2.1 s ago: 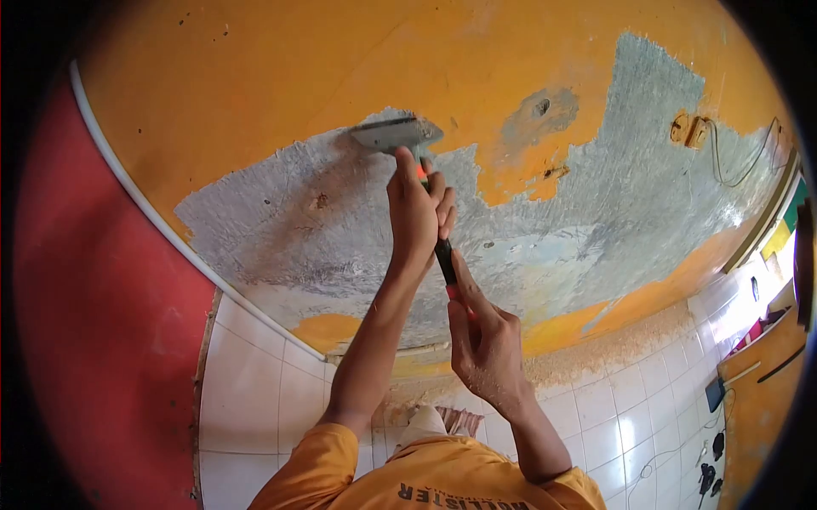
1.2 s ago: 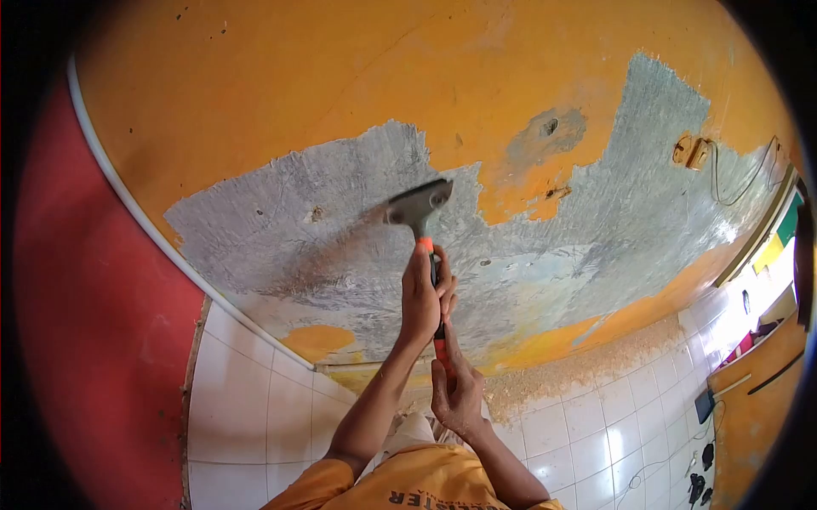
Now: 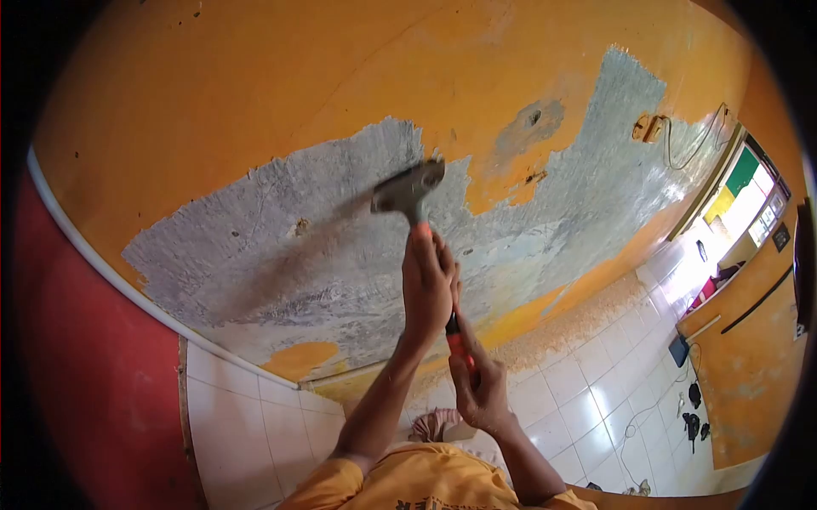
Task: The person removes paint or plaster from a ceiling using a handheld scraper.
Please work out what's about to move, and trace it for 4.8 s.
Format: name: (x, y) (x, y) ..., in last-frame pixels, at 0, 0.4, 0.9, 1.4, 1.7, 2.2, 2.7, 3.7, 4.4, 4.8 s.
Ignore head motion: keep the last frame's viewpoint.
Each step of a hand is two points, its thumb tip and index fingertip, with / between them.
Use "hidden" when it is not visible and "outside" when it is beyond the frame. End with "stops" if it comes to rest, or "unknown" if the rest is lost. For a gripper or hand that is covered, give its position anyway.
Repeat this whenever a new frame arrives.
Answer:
metal scraper with red and black handle: (421, 229) (420, 231) (427, 208) (431, 216) (436, 219) (438, 210) (464, 220) (431, 228) (444, 221) (452, 216)
left hand: (420, 228)/(445, 246) (420, 231)/(442, 250) (424, 211)/(451, 233) (430, 212)/(454, 233) (433, 219)/(459, 238) (437, 206)/(461, 227) (469, 218)/(484, 235) (438, 224)/(448, 245) (450, 219)/(460, 246) (460, 214)/(468, 242)
right hand: (459, 361)/(466, 312) (458, 361)/(463, 314) (468, 355)/(471, 303) (475, 347)/(474, 301) (482, 347)/(480, 301) (484, 341)/(480, 294) (502, 331)/(497, 298) (468, 333)/(467, 296) (478, 348)/(473, 307) (488, 341)/(482, 301)

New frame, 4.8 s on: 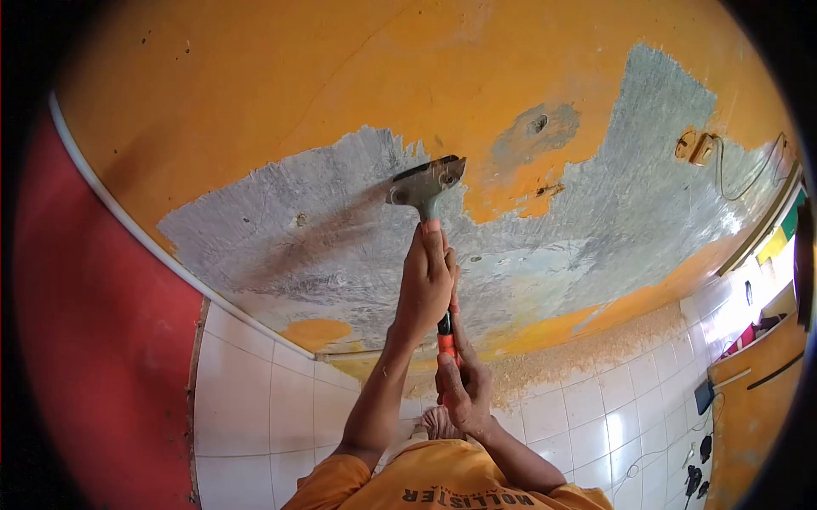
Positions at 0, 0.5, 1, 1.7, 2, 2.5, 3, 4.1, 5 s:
metal scraper with red and black handle: (431, 226) (444, 245) (443, 220) (437, 237) (432, 240) (429, 211) (423, 208) (410, 192) (409, 205)
left hand: (435, 226)/(446, 254) (446, 235)/(456, 264) (452, 220)/(460, 248) (444, 237)/(454, 262) (438, 235)/(449, 260) (434, 207)/(444, 243) (426, 204)/(437, 239) (410, 190)/(426, 226) (414, 203)/(427, 234)
right hand: (447, 357)/(456, 315) (453, 356)/(463, 318) (460, 353)/(468, 312) (450, 359)/(460, 320) (443, 359)/(455, 318) (440, 355)/(453, 311) (429, 353)/(442, 311) (412, 346)/(431, 301) (402, 353)/(431, 308)

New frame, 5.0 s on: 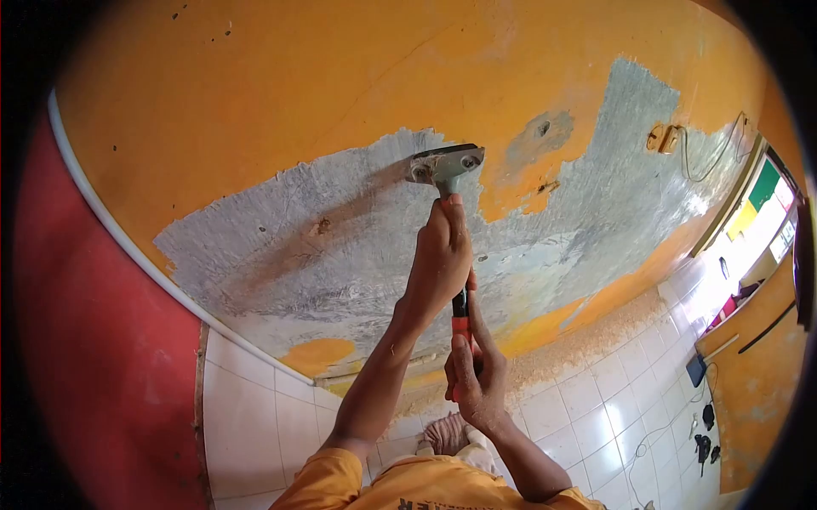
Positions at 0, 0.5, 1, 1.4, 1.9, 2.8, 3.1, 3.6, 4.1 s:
metal scraper with red and black handle: (451, 199) (448, 189) (451, 209) (464, 186) (461, 200) (471, 183) (476, 179) (474, 187) (466, 186)
left hand: (458, 195)/(465, 226) (460, 183)/(460, 212) (463, 202)/(464, 229) (473, 186)/(476, 215) (475, 201)/(473, 222) (480, 179)/(484, 211) (484, 176)/(488, 207) (483, 182)/(484, 212) (476, 182)/(478, 214)
right hand: (457, 339)/(473, 295) (456, 335)/(469, 291) (454, 339)/(470, 298) (468, 331)/(481, 289) (470, 336)/(481, 297) (479, 330)/(491, 288) (485, 327)/(496, 284) (475, 329)/(489, 285) (465, 336)/(483, 287)

